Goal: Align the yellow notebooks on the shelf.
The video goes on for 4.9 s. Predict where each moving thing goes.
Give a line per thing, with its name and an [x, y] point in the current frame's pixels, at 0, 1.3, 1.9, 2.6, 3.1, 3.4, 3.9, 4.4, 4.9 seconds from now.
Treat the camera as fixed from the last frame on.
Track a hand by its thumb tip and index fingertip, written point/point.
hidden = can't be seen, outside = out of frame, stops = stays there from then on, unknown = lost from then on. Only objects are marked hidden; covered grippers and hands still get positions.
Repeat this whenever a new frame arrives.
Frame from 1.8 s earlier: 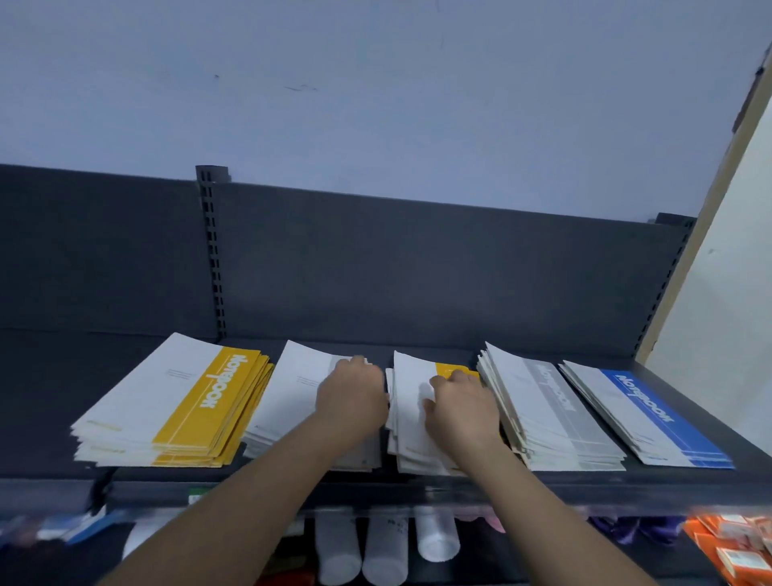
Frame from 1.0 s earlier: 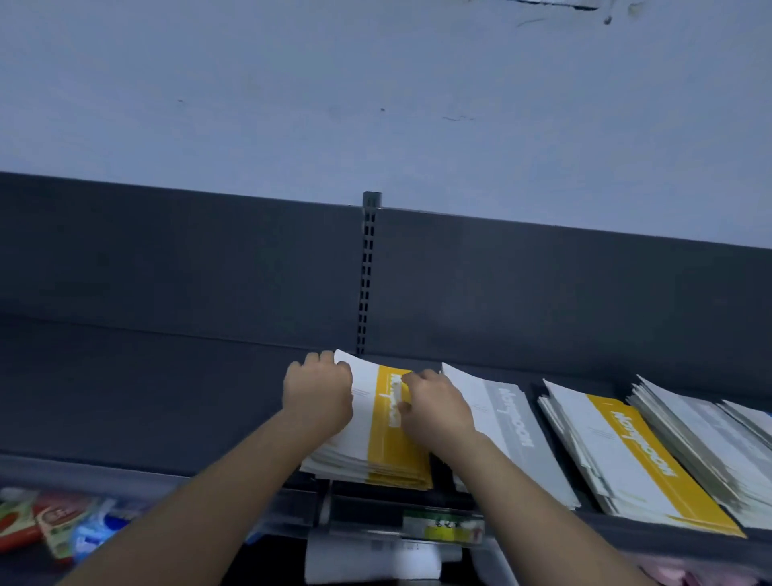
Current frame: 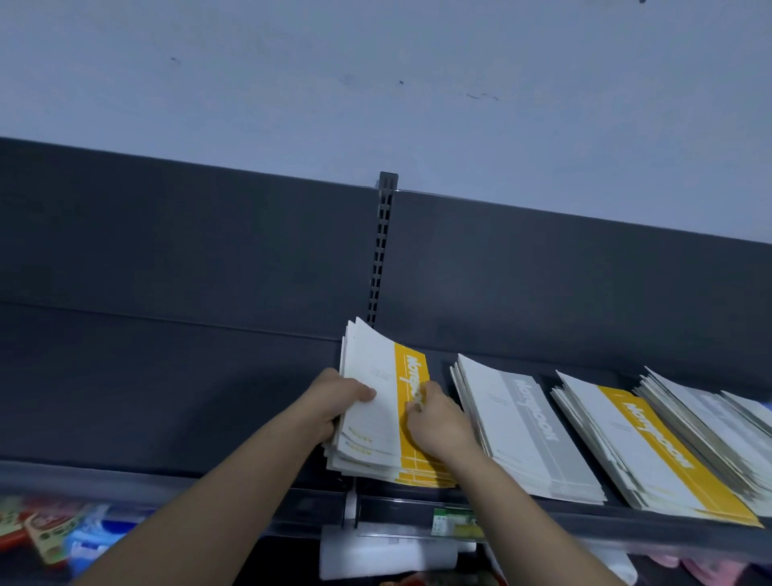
stack of yellow and white notebooks: [386, 407] [362, 362] [357, 362] [363, 356] [361, 353] [359, 352] [331, 396] [328, 403] [323, 406]
left hand: [374, 394]/[360, 388] [355, 371]/[344, 333] [365, 362]/[347, 313] [363, 373]/[340, 328] [354, 409]/[341, 359] [348, 383]/[342, 364] [294, 376]/[300, 404] [294, 381]/[289, 399] [398, 372]/[383, 369]
right hand: [411, 397]/[422, 384] [291, 317]/[327, 263] [347, 301]/[380, 271] [363, 337]/[396, 327] [371, 391]/[388, 367] [376, 385]/[389, 373] [357, 403]/[366, 413] [353, 412]/[374, 419] [480, 374]/[495, 363]

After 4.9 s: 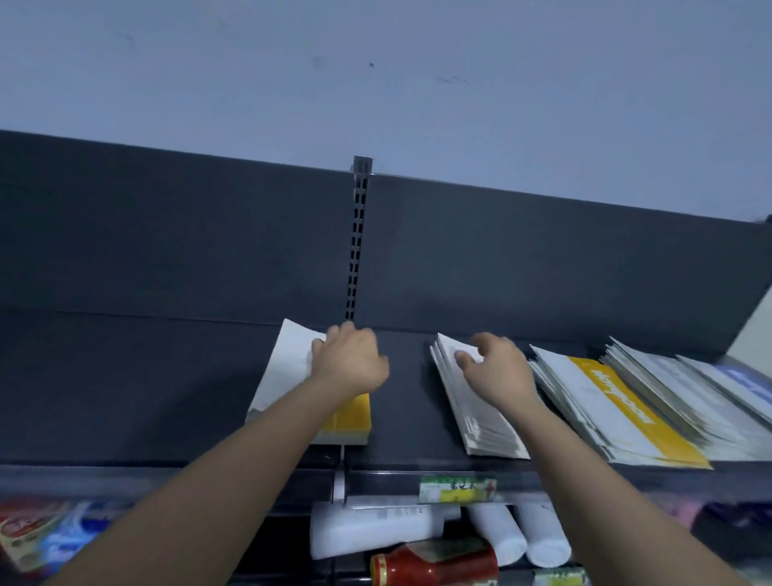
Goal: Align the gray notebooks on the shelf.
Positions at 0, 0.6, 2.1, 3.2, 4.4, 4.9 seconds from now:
stack of gray and white notebooks: [480, 399] [545, 400] [520, 346] [514, 344] [450, 379] [443, 391]
left hand: [380, 352]/[365, 350] [490, 372]/[466, 385] [485, 365]/[450, 313] [488, 347]/[449, 295] [412, 345]/[391, 373] [401, 372]/[389, 379]
right hand: [459, 349]/[473, 339] [507, 399]/[522, 389] [492, 290]/[530, 224] [490, 341]/[491, 318] [451, 375]/[473, 373] [449, 387]/[475, 385]

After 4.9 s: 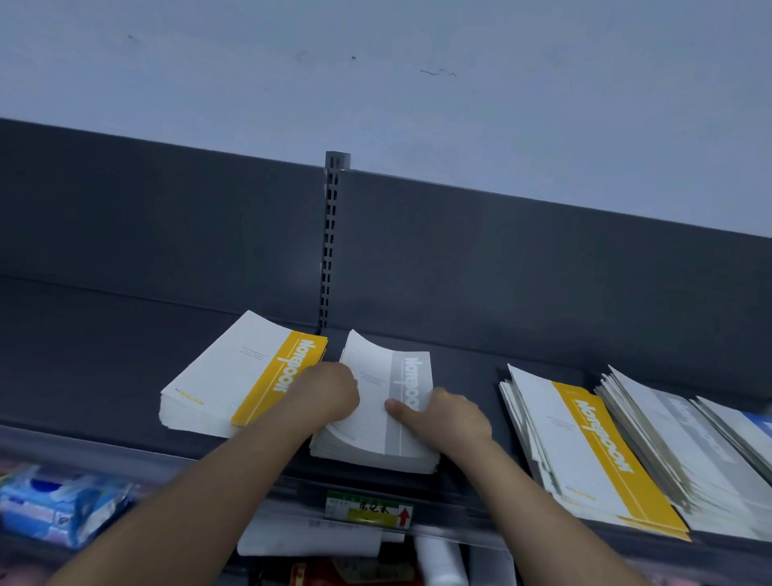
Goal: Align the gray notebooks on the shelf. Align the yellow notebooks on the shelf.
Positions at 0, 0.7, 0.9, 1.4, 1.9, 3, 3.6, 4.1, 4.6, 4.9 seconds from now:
stack of yellow and white notebooks: [584, 447] [584, 447] [600, 449] [619, 452] [644, 385] [633, 407] [608, 394] [580, 385] [540, 425] [531, 431]
left hand: [345, 377]/[337, 383] [487, 399]/[462, 376] [541, 412]/[513, 417] [558, 429]/[548, 429] [573, 387]/[537, 348] [571, 397]/[533, 343] [570, 395]/[515, 342] [550, 414]/[512, 381] [507, 406]/[475, 410] [503, 415]/[469, 416]
right hand: [389, 398]/[430, 400] [559, 406]/[574, 397] [575, 434]/[589, 418] [572, 443]/[586, 422] [582, 390]/[607, 362] [546, 348]/[553, 292] [574, 372]/[597, 356] [574, 406]/[582, 399] [547, 419]/[545, 422] [538, 426]/[544, 432]

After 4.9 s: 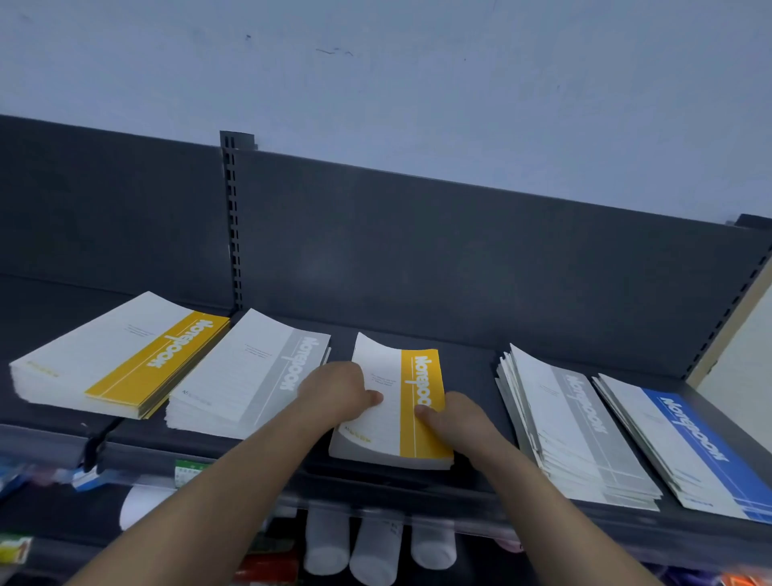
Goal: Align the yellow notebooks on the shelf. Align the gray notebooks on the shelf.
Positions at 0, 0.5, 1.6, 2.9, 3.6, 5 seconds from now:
stack of gray and white notebooks: [571, 424] [571, 424] [557, 414] [560, 375] [566, 374] [514, 420]
left hand: [381, 390]/[352, 392] [400, 375]/[371, 344] [562, 398]/[533, 396] [561, 384]/[546, 336] [575, 390]/[525, 338] [499, 406]/[475, 407]
right hand: [417, 400]/[430, 408] [450, 371]/[468, 349] [578, 433]/[593, 405] [542, 327]/[548, 268] [579, 370]/[588, 348] [543, 417]/[548, 422]

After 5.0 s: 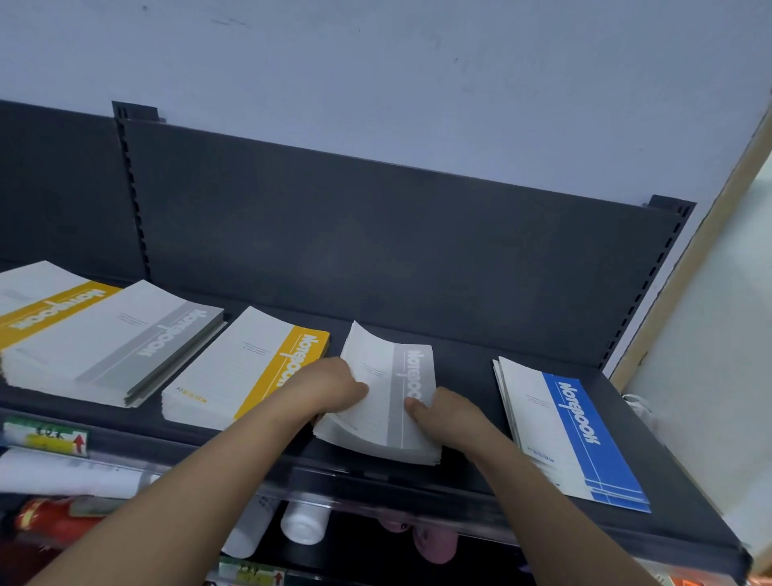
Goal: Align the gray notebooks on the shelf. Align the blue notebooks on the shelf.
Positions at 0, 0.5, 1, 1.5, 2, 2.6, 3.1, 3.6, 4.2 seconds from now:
stack of blue and white notebooks: [564, 430] [564, 430] [564, 430] [590, 439] [604, 380] [602, 393] [618, 400] [601, 385] [555, 399]
left hand: [362, 380]/[347, 381] [375, 376]/[358, 323] [517, 403]/[499, 388] [531, 402]/[527, 399] [541, 368]/[548, 352] [560, 395]/[530, 356] [566, 390]/[535, 352] [548, 394]/[526, 356] [531, 411]/[498, 384]
right hand: [408, 393]/[426, 400] [423, 383]/[448, 369] [553, 412]/[576, 404] [571, 435]/[588, 415] [589, 385]/[603, 381] [621, 368]/[615, 361] [564, 337]/[566, 296] [592, 390]/[609, 376] [566, 412]/[577, 399]

